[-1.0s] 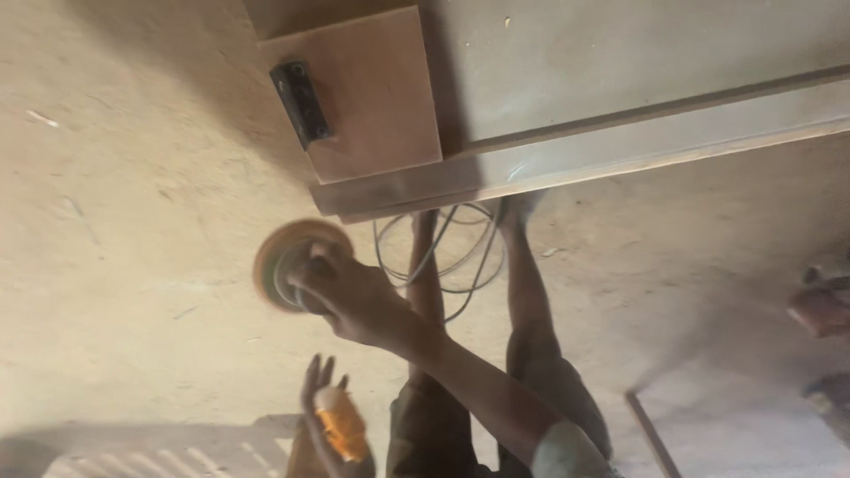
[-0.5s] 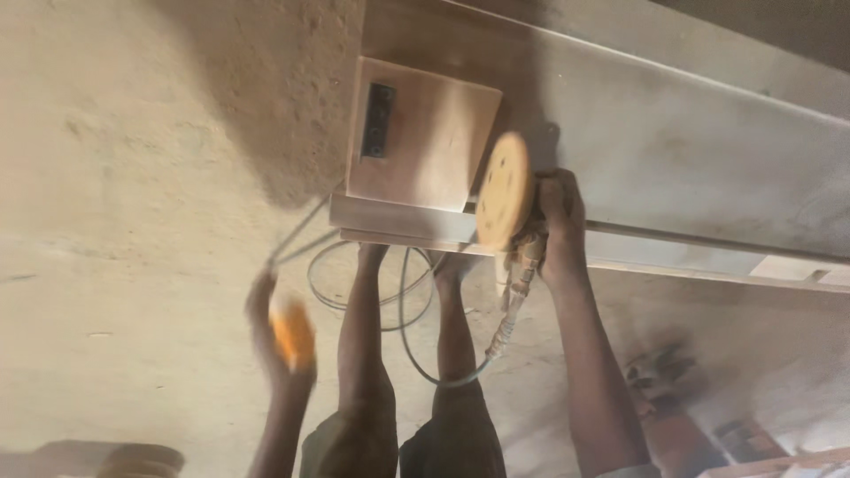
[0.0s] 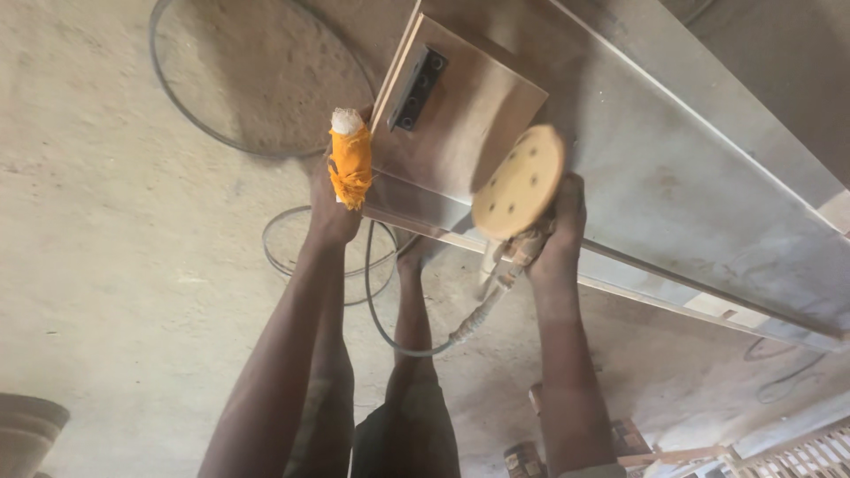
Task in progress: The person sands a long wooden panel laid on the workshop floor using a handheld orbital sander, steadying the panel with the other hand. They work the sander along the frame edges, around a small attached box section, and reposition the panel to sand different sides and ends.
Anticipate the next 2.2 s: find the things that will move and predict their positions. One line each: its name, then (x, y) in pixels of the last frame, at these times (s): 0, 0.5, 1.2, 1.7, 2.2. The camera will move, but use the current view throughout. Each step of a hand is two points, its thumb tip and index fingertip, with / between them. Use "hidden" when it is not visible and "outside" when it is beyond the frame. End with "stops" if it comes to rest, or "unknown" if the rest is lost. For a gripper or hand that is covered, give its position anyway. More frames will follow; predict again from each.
orbital sander: (527, 197) (590, 108) (511, 9) (551, 3) (571, 251)
left hand: (366, 158)/(364, 119) (395, 172)/(376, 124) (405, 154)/(353, 80) (407, 131)/(349, 69) (390, 168)/(329, 114)
right hand: (572, 180)/(549, 166) (641, 105)/(612, 88) outside outside (570, 229)/(586, 201)

